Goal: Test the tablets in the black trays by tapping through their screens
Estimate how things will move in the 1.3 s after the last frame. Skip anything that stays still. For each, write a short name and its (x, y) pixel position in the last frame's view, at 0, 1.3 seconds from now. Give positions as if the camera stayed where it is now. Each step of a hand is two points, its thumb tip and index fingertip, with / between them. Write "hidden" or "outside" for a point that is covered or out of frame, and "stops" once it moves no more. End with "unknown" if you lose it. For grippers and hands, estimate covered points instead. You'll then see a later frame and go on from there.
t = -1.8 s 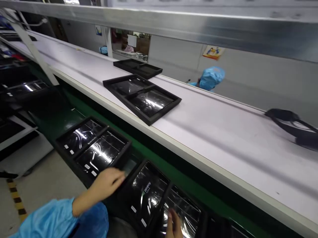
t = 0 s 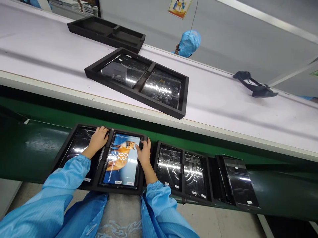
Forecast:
right hand: (137, 145)/(140, 142) (142, 150)/(147, 144)

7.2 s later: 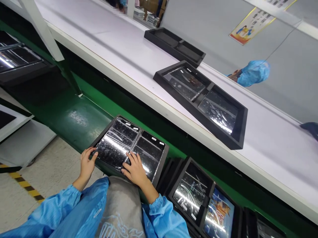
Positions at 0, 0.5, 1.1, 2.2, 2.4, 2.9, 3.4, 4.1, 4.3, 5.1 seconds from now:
right hand: (122, 171)/(123, 166) (123, 169)/(123, 165) (122, 170)/(123, 166) (121, 172)/(122, 167) (122, 172)/(122, 167) (121, 172)/(122, 167) (121, 171)/(122, 167) (137, 163)/(139, 155) (160, 167)/(169, 162) (162, 171)/(164, 168)

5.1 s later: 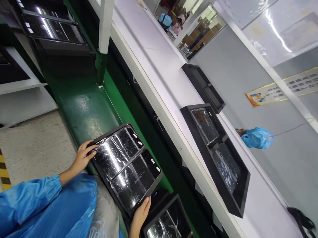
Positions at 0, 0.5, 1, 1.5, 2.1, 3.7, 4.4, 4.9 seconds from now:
flat black tray with two wrapped tablets: (127, 169) (127, 167) (130, 167) (132, 167) (129, 168) outside outside outside
black foam tray with two tablets, one with road wallpaper: hidden hidden hidden hidden hidden (131, 182) (130, 180) (126, 164)
left hand: (95, 151)/(97, 147) (95, 151)/(98, 147) (97, 150)/(100, 147) (97, 151)/(99, 148) (96, 152)/(98, 151) (151, 208)/(143, 207) (108, 153)/(106, 146) (95, 151)/(91, 144)
right hand: (148, 198)/(148, 193) (147, 198)/(149, 195) (149, 196)/(151, 195) (149, 195)/(153, 195) (149, 196)/(150, 196) outside (146, 219)/(144, 210) (110, 186)/(112, 177)

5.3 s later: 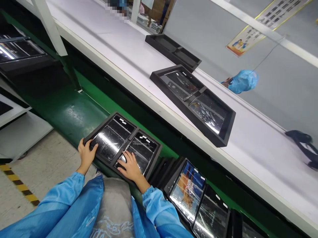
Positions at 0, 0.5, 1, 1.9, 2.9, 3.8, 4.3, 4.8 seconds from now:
black foam tray with two tablets, one with road wallpaper: (124, 147) (125, 145) (126, 146) (123, 147) (122, 147) (121, 148) (117, 151) (184, 194)
left hand: (96, 144)/(92, 140) (96, 143)/(93, 140) (96, 143)/(92, 141) (95, 144)/(91, 141) (89, 140)/(86, 138) (90, 139)/(87, 138) unknown
right hand: (118, 168)/(118, 161) (116, 167)/(117, 161) (116, 167)/(117, 162) (115, 168)/(117, 164) (115, 169)/(117, 165) (114, 169)/(116, 165) (144, 172)/(145, 172) outside

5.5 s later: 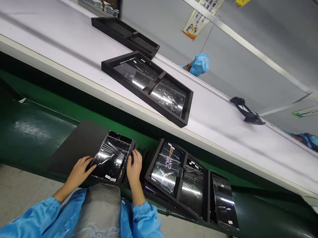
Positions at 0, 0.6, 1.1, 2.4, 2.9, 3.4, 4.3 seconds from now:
black foam pad with one tablet: (95, 154) (96, 155) (97, 156) (89, 152) (136, 169) (154, 172) (190, 178)
right hand: (131, 157)/(132, 151) (129, 148)/(131, 145) (129, 149)/(131, 145) (121, 160)/(118, 165) (185, 189)/(173, 184) unknown

